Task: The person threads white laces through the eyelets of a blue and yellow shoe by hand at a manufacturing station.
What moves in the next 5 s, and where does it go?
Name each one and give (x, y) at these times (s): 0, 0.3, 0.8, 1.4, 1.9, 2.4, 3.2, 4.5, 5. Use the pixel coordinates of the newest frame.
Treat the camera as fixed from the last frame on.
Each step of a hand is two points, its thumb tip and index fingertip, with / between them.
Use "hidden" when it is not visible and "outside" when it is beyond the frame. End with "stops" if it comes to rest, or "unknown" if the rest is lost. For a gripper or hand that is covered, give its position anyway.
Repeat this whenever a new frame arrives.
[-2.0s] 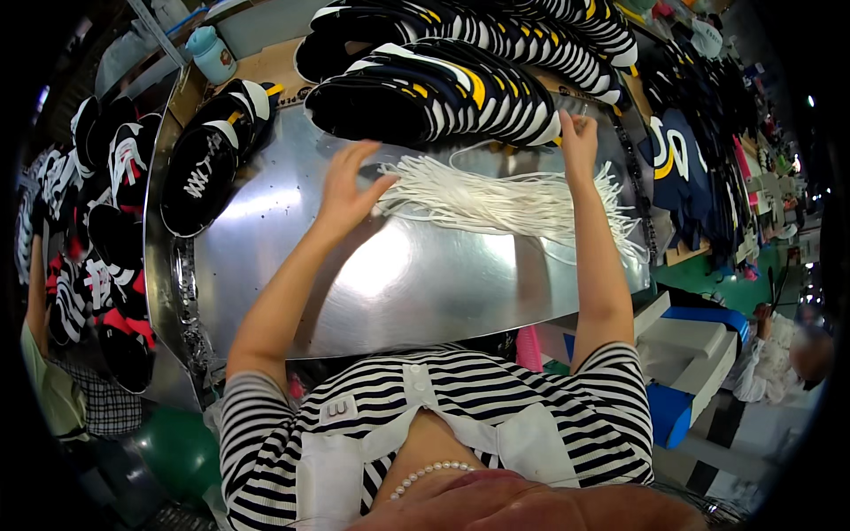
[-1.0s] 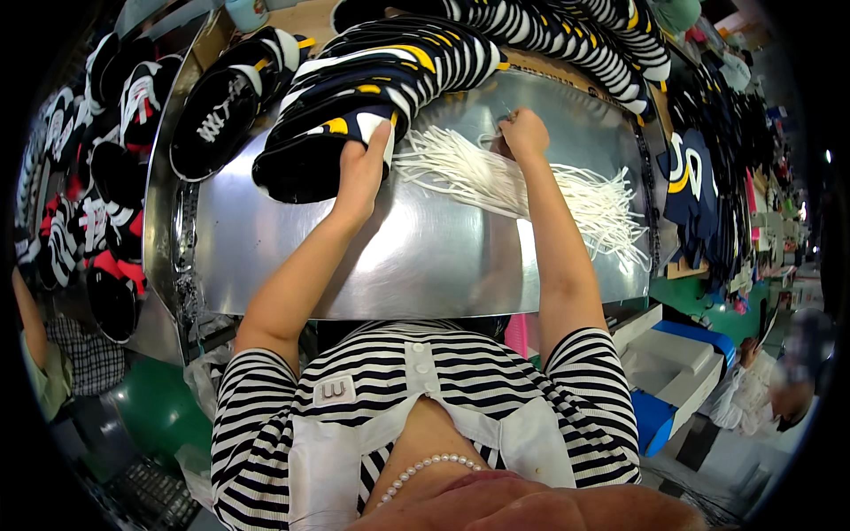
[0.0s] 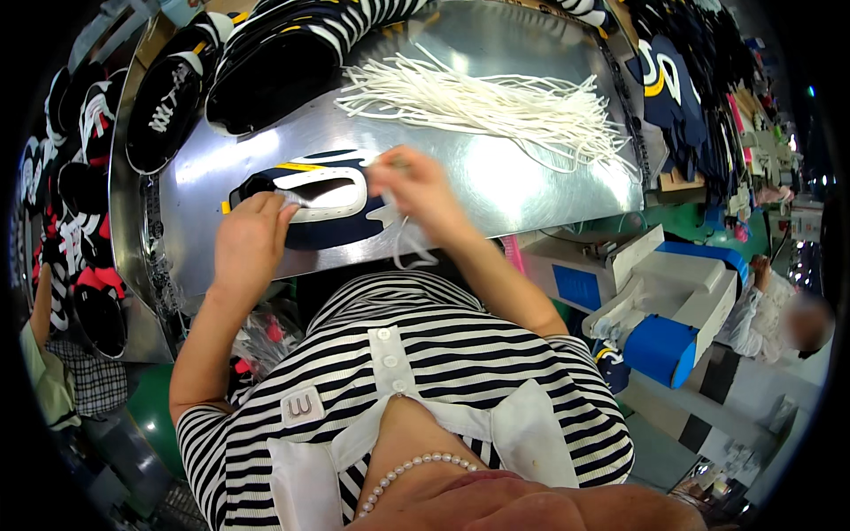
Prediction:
navy, white and yellow shoe upper: (319, 199) (321, 199) (313, 168) (306, 183) (302, 199) (321, 162) (280, 148) (313, 185) (325, 187)
white shoelace: (405, 239) (355, 223) (371, 217) (340, 222) (340, 238) (355, 213) (316, 177) (360, 187) (355, 174)
small lacing hook tool: (398, 167) (369, 169) (382, 175) (360, 180) (394, 158) (423, 141) (361, 197) (363, 156) (368, 186)
left hand: (291, 210)/(280, 206) (335, 154)/(352, 173) (333, 167)/(351, 167) (331, 185)/(340, 177) (340, 194)/(333, 172) (342, 164)/(335, 154) (294, 179)/(288, 168) (345, 179)/(337, 178) (342, 180)/(330, 181)
right hand: (373, 173)/(373, 173) (348, 171)/(348, 167) (355, 179)/(355, 185) (361, 189)/(359, 177) (349, 171)/(354, 165) (389, 159)/(402, 139) (340, 212)/(347, 219) (341, 165)/(345, 146) (367, 191)/(372, 186)

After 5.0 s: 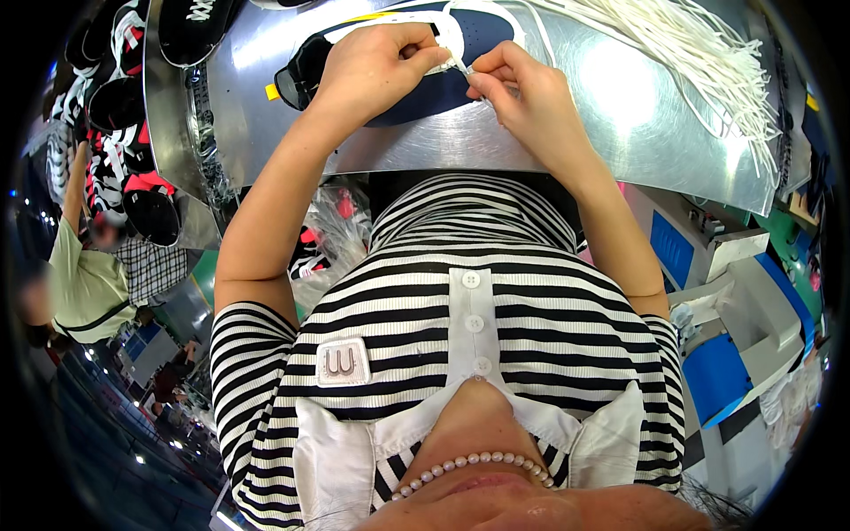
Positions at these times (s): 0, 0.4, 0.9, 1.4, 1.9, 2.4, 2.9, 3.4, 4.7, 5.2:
navy, white and yellow shoe upper: (414, 66) (395, 67) (373, 53) (383, 35) (381, 48) (399, 61) (397, 58) (445, 56) (410, 64) (410, 61)
white shoelace: (458, 56) (469, 22) (464, 90) (450, 112) (450, 137) (448, 139) (440, 129) (292, 71) (472, 85) (469, 84)
small lacing hook tool: (475, 74) (490, 55) (510, 30) (532, 4) (522, 29) (529, 48) (530, 51) (600, 43) (492, 42) (483, 46)
left hand: (440, 60)/(423, 59) (433, 80)/(444, 53) (392, 114)/(402, 98) (398, 68)/(401, 36) (422, 67)/(426, 70) (416, 47)/(421, 46) (362, 46)/(360, 35) (136, 124)/(134, 124) (442, 31)/(441, 60) (437, 51)/(435, 57)
right hand: (473, 80)/(480, 74) (441, 66)/(460, 52) outside (479, 20)/(520, 1) (466, 43)/(509, 21) (484, 49)/(508, 46) (485, 56)/(510, 50) (568, 42)/(591, 48) (458, 55)/(474, 22) (479, 50)/(484, 36)

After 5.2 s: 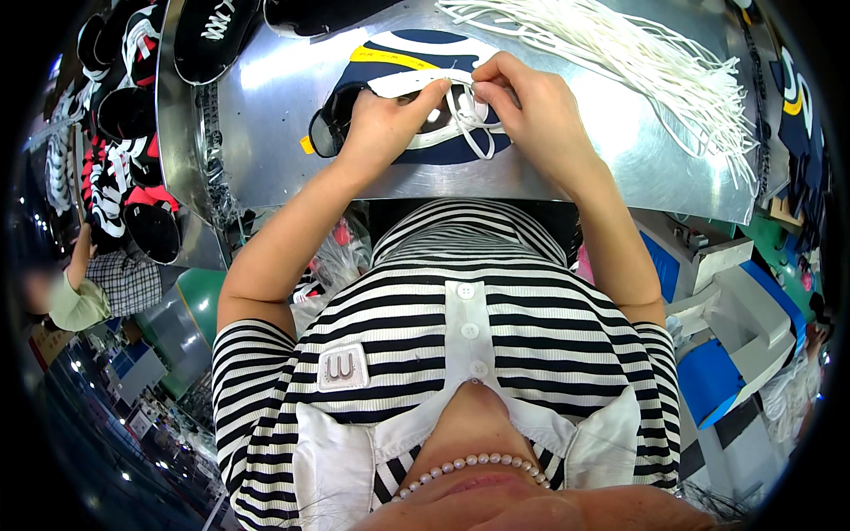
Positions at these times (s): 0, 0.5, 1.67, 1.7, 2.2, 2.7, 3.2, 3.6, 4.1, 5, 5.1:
navy, white and yellow shoe upper: (417, 97) (422, 96) (423, 102) (423, 101) (420, 96) (426, 108) (429, 120) (407, 135) (408, 134) (412, 128) (419, 118)
white shoelace: (470, 119) (478, 122) (459, 95) (459, 97) (455, 96) (464, 136) (454, 113) (434, 136) stops
small lacing hook tool: (483, 85) hidden (487, 116) (487, 116) (461, 127) (495, 114) (494, 42) (449, 94) (457, 119) stops
left hand: (442, 89)/(439, 93) (437, 84)/(443, 114) (430, 119)/(423, 103) (432, 117)/(423, 100) (431, 119)/(421, 107) (438, 150)/(442, 145) (436, 161)/(429, 125) (424, 123)/(402, 99) (419, 127)/(404, 102) (419, 127)/(405, 99) (425, 135)/(423, 104)
right hand: (480, 88)/(484, 76) (475, 59)/(476, 51) (486, 115)/(487, 94) (484, 126)/(485, 104) (464, 128)/(472, 113) (470, 126)/(465, 102) (454, 58)/(451, 46) (419, 109)/(420, 97) (443, 126)/(447, 108) (441, 121)/(450, 96) (433, 121)/(436, 99)

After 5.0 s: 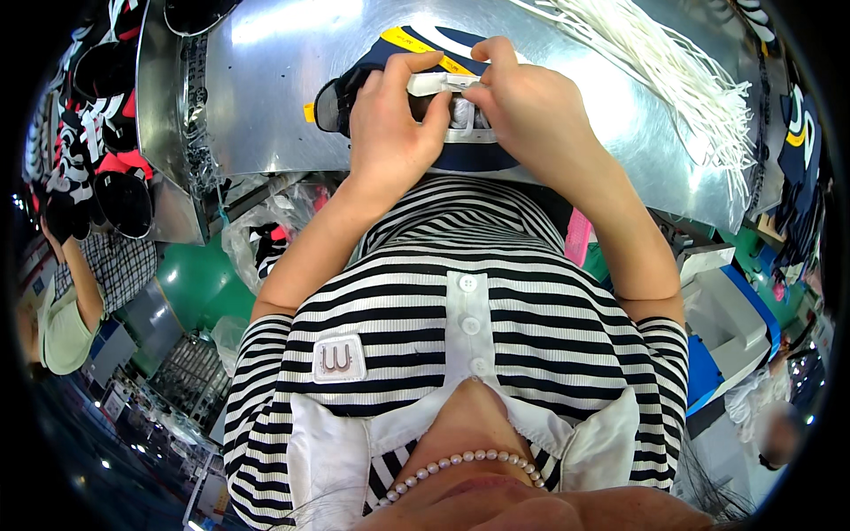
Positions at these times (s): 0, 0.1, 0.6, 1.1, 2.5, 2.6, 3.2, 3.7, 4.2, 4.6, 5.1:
navy, white and yellow shoe upper: (438, 97) (448, 88) (449, 96) (448, 87) (450, 89) (457, 90) (467, 84) (446, 24) (449, 62) stops
white shoelace: (465, 112) (468, 111) (483, 109) hidden (489, 90) (496, 94) (515, 109) (480, 33) (492, 87) (489, 56) (504, 63)
small lacing hook tool: (492, 95) (492, 95) (491, 95) hidden hidden hidden (544, 133) (570, 143) (520, 139) (524, 57) (505, 97)
left hand: (446, 97)/(435, 65) (451, 107)/(454, 73) (454, 100)/(442, 62) (456, 105)/(459, 68) (440, 87)/(436, 48) (441, 81)/(444, 47) (483, 132)/(484, 104) (462, 55)/(462, 36) (463, 83)/(463, 63) (475, 89)/(464, 64) (481, 86)/(463, 66)
right hand: (472, 94)/(488, 70) (459, 93)/(469, 70) (508, 106)/(506, 83) (469, 100)/(478, 77) (547, 94)/(549, 91) (547, 70)/(548, 62) (516, 143)/(547, 117) (532, 143)/(536, 131) (490, 150)/(486, 138) (495, 52)/(500, 41) (509, 106)/(517, 100)

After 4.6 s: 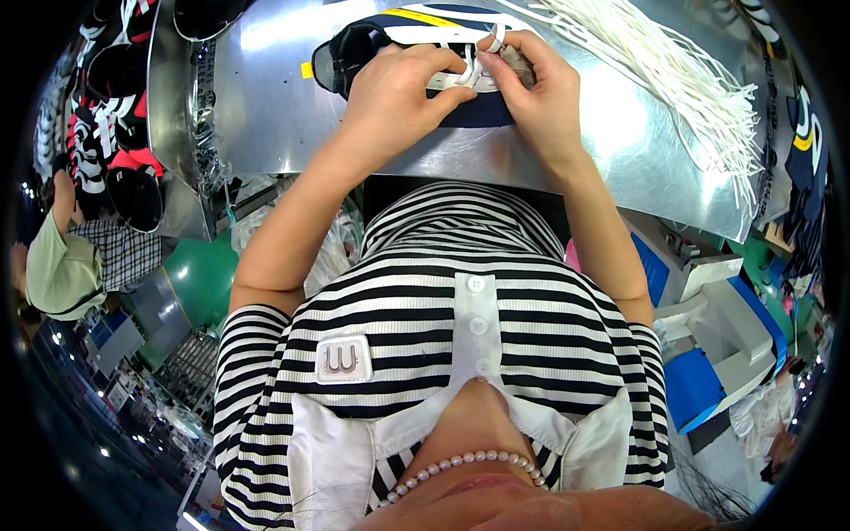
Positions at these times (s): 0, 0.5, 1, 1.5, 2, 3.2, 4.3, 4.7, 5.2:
navy, white and yellow shoe upper: (436, 66) (440, 65) (437, 59) (419, 63) (425, 68) (408, 79) (413, 85) stops
white shoelace: (478, 61) (494, 68) (490, 56) (455, 58) (461, 70) (458, 127) (459, 83) (440, 87) (450, 90)
small lacing hook tool: (513, 61) (497, 102) (555, 106) (611, 116) hidden hidden hidden (470, 43) (472, 69)
left hand: (466, 94)/(456, 70) (472, 91)/(454, 71) (481, 117)/(482, 96) (445, 104)/(445, 95) (442, 117)/(446, 105) (432, 119)/(435, 109) (428, 124)/(438, 101) (422, 64)/(403, 31) (434, 77)/(412, 44)
right hand: (483, 57)/(488, 46) (500, 111)/(509, 105) (505, 92)/(510, 96) (582, 104)/(585, 89) (483, 41)/(459, 28) (458, 87)/(469, 81) outside (441, 58)/(443, 55) (470, 79)/(474, 70)

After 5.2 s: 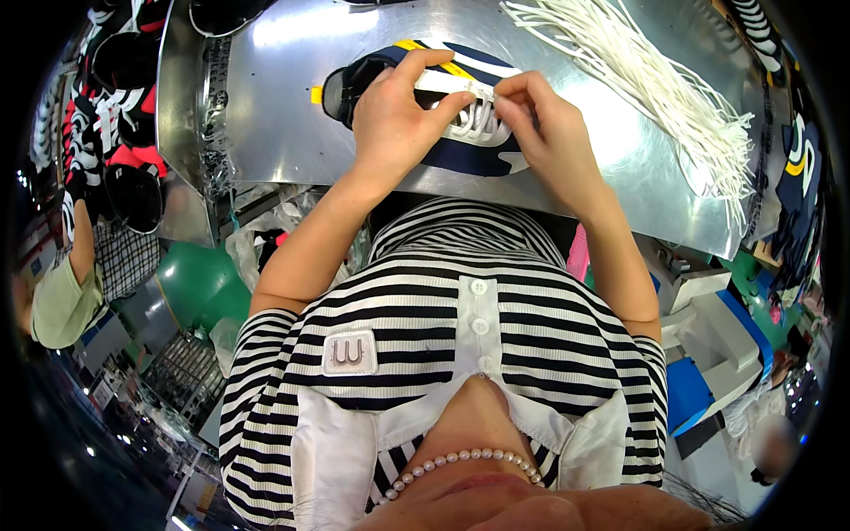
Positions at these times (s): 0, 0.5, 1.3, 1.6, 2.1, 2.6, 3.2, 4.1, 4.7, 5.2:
navy, white and yellow shoe upper: (436, 106) (439, 93) (445, 103) (449, 107) (466, 90) (451, 100) (461, 101) (472, 114) (459, 131) (393, 95)
white shoelace: (478, 114) (479, 109) (481, 100) (480, 104) (465, 113) (477, 108) (487, 101) (512, 122) (499, 137) (450, 84)
small lacing hook tool: (502, 97) hidden hidden (503, 111) (515, 133) (526, 156) (501, 118) (531, 101) (548, 92) (490, 59)
left hand: (461, 99)/(441, 64) (455, 104)/(468, 65) (467, 115)/(472, 77) (470, 112)/(476, 79) (467, 74)/(470, 46) (441, 131)/(436, 112) (465, 135)/(453, 114) (473, 155)/(479, 131) (448, 175)/(444, 141) (314, 134)/(346, 101)
right hand: (500, 106)/(503, 98) (470, 91)/(475, 67) (520, 74)/(517, 66) (487, 112)/(479, 89) (447, 194)/(430, 199) (493, 151)/(490, 142) (466, 113)/(472, 112) (562, 131)/(556, 122) (541, 95)/(542, 86) (463, 62)/(462, 58)

